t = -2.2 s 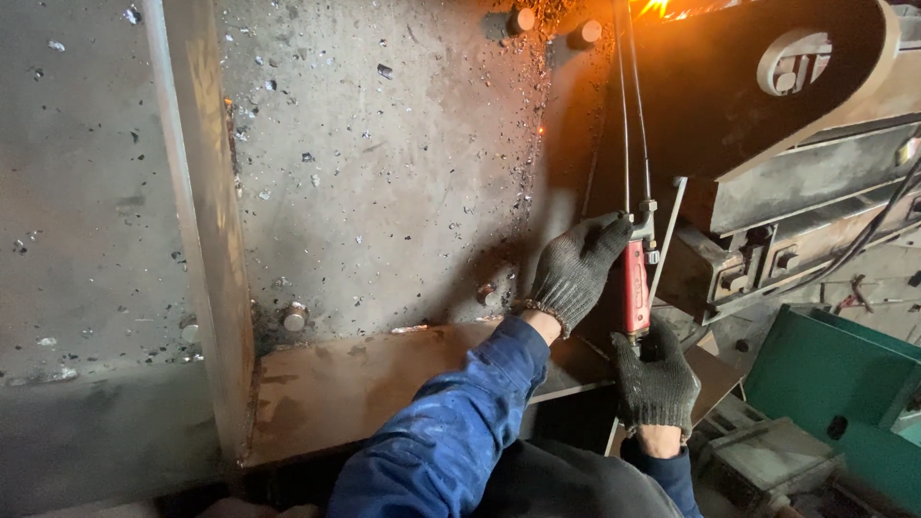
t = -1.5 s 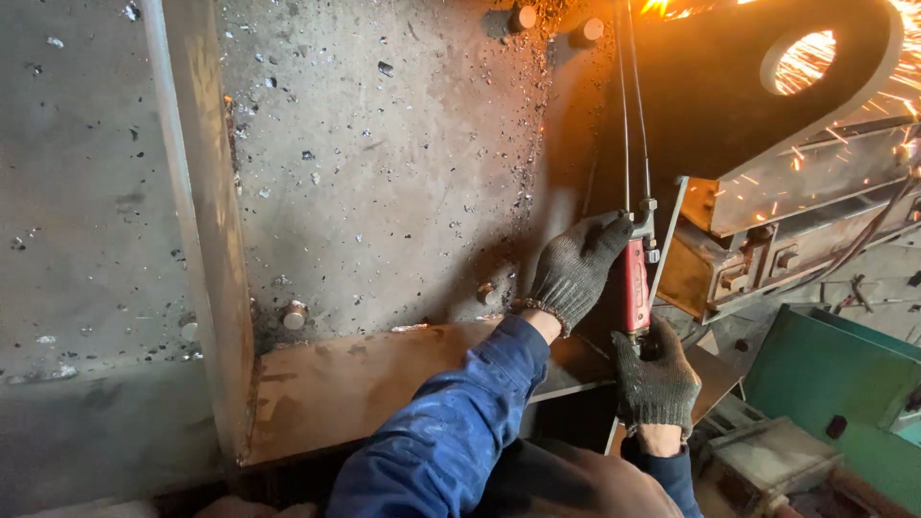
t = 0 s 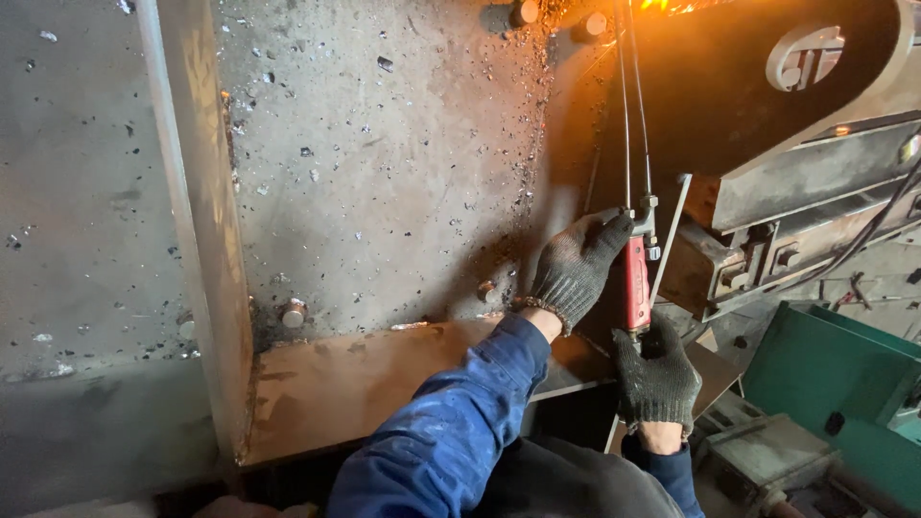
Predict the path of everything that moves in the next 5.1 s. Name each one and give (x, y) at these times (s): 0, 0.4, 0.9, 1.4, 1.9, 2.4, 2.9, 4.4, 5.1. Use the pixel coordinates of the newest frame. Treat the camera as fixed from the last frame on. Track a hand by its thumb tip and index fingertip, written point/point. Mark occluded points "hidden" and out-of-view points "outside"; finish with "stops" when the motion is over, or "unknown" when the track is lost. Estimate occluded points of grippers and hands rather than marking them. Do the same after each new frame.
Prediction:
left hand: (628, 223)/(634, 215) (627, 221)/(632, 213) (628, 220)/(637, 211) (625, 220)/(635, 211) (625, 220)/(629, 211) (624, 221)/(631, 211) (624, 220)/(629, 211) (618, 226)/(614, 201) (622, 223)/(619, 199)

